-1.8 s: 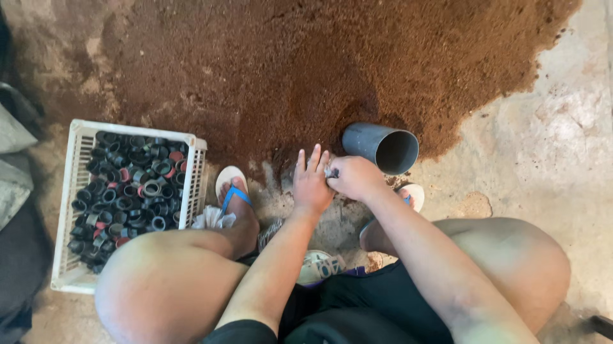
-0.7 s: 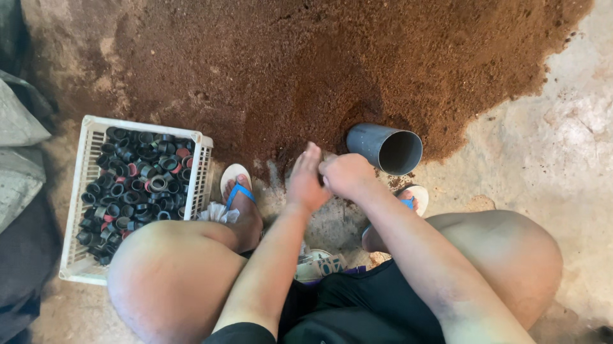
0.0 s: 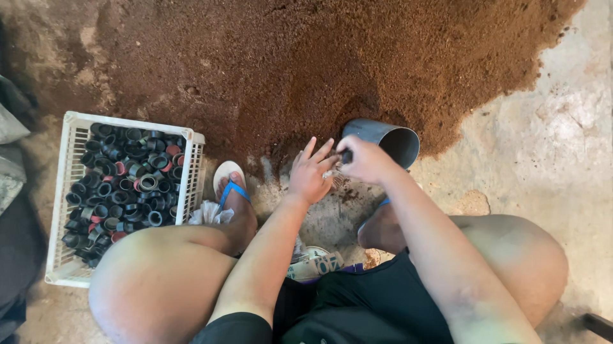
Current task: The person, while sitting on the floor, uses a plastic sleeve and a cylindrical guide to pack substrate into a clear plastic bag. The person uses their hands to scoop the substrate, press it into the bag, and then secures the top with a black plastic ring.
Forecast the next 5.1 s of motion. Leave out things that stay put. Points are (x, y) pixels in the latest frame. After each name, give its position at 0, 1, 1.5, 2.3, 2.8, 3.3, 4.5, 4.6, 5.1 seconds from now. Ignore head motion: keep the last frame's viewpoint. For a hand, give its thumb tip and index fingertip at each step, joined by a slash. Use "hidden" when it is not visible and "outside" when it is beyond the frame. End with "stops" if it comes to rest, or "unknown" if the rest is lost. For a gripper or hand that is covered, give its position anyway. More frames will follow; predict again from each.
black plastic ring: (346, 156) hidden hidden (330, 162) (325, 170) (316, 171) stops
left hand: (330, 177)/(338, 159) (327, 175)/(327, 163) (325, 177)/(333, 156) (325, 175)/(330, 160) (326, 174)/(331, 157) (323, 181)/(311, 141) (326, 178)/(321, 164) stops
right hand: (340, 169)/(337, 150) (325, 169)/(325, 169) (318, 172)/(320, 172) (324, 172)/(322, 153) (320, 180)/(318, 163) (312, 181)/(313, 165) (323, 174)/(332, 176) (329, 172)/(335, 175) (324, 182)/(333, 182)

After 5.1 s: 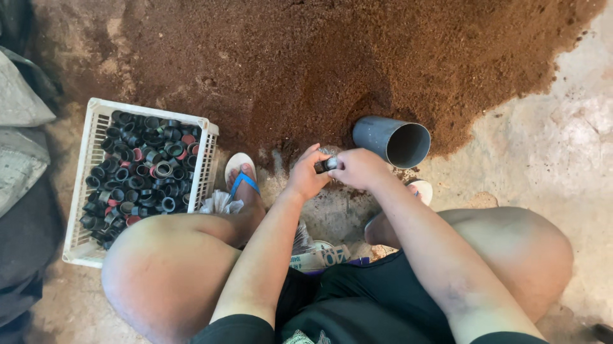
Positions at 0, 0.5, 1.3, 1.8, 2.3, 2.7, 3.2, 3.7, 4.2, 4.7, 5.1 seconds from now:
right hand: (334, 174)/(342, 175) (327, 167)/(330, 172) (331, 169)/(339, 171) (327, 162)/(337, 166) (331, 163)/(336, 167) (337, 158)/(339, 168) (325, 171)/(341, 174) (334, 163)/(342, 172) (332, 167)/(337, 169) (336, 167)/(336, 166) (328, 167)/(324, 158)

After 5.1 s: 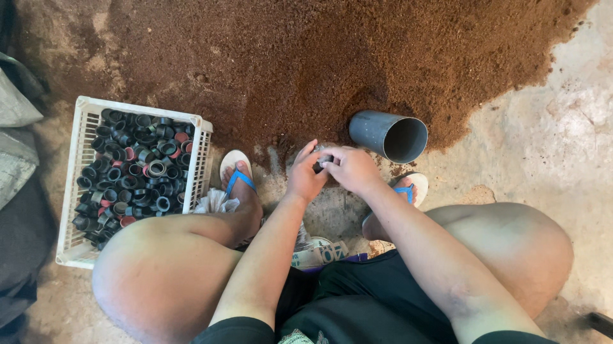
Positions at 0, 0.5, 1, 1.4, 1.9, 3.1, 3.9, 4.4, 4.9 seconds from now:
right hand: (325, 164)/(320, 156) (329, 163)/(327, 155) (330, 159)/(329, 158) (334, 163)/(336, 167) (338, 165)/(336, 168) (331, 163)/(330, 162) (331, 164)/(329, 164) (331, 166)/(330, 164) (335, 161)/(331, 165)

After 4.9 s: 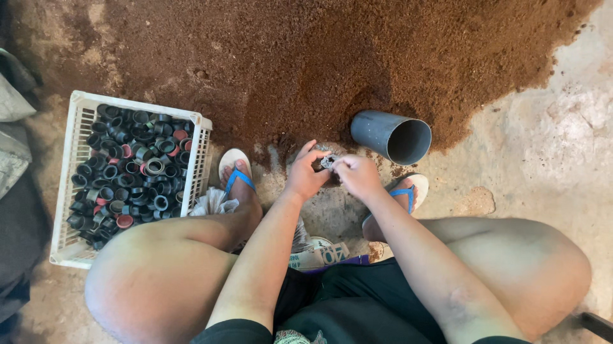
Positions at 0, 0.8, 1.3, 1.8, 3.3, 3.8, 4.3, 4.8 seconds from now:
dark plastic cap: hidden hidden hidden hidden hidden hidden (350, 162) (334, 150)
left hand: (332, 171)/(328, 155) (331, 173)/(328, 155) (331, 173)/(329, 155) (328, 171)/(327, 154) (312, 144)/(314, 141) (336, 168)/(333, 145) (338, 167)/(335, 147) (333, 170)/(330, 152)
right hand: (338, 162)/(333, 166) (336, 170)/(331, 163) (334, 164)/(333, 170) (327, 170)/(335, 165) (326, 170)/(325, 156) (332, 175)/(325, 155) (344, 154)/(346, 145) (321, 150)/(332, 146)

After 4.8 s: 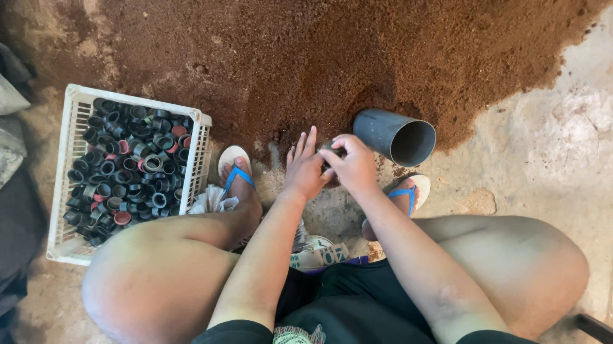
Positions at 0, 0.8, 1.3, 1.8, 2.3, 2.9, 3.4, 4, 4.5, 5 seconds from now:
dark plastic cap: (336, 150) (332, 160) (331, 164) (327, 162) (334, 164) (329, 166) stops
left hand: (334, 170)/(331, 151) (333, 171)/(337, 143) (339, 176)/(327, 130) (330, 193)/(318, 146) (335, 176)/(316, 145) (331, 159)/(309, 146) (334, 156)/(304, 147) (316, 154)/(305, 151) (327, 159)/(302, 147) (333, 159)/(301, 149)
right hand: (323, 151)/(334, 147) (335, 168)/(330, 153) (333, 172)/(329, 158) (331, 172)/(333, 166) (348, 150)/(350, 137) (333, 156)/(341, 147) (335, 154)/(343, 147) (339, 158)/(343, 153) (325, 176)/(341, 150) (329, 164)/(344, 147)

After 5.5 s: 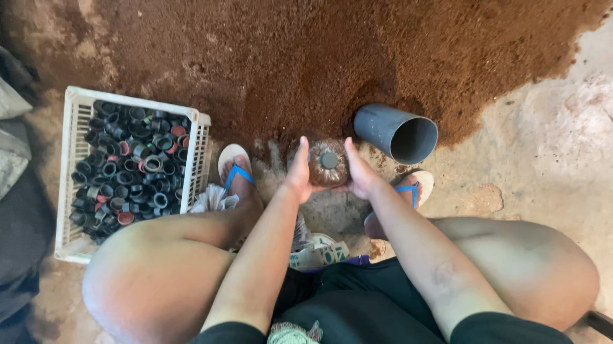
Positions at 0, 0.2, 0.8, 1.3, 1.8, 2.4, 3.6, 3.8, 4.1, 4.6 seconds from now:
clear plastic bag filled with substrate: (328, 164) (327, 165) (338, 164) (311, 123) (313, 121) (308, 112) (311, 96) (316, 98) (350, 106) (451, 96)
dark plastic cap: (329, 160) (328, 175) (345, 156) (284, 59) (300, 52) (296, 22) outside outside (375, 10) (487, 60)
left hand: (306, 132)/(314, 147) (303, 147)/(304, 151) (309, 169)/(307, 151) (301, 123)/(314, 126) (311, 122)/(300, 111) (297, 126)/(297, 101) (312, 121)/(307, 106) (322, 126)/(311, 105) (351, 156)/(322, 99) (443, 160)/(398, 65)
right hand: (346, 132)/(333, 149) (338, 143)/(340, 147) (362, 133)/(351, 148) (315, 141)/(333, 100) (315, 134)/(329, 104) (313, 186)/(330, 105) (335, 140)/(356, 81) (340, 140)/(362, 84) (361, 127)/(361, 75) (428, 137)/(528, 38)

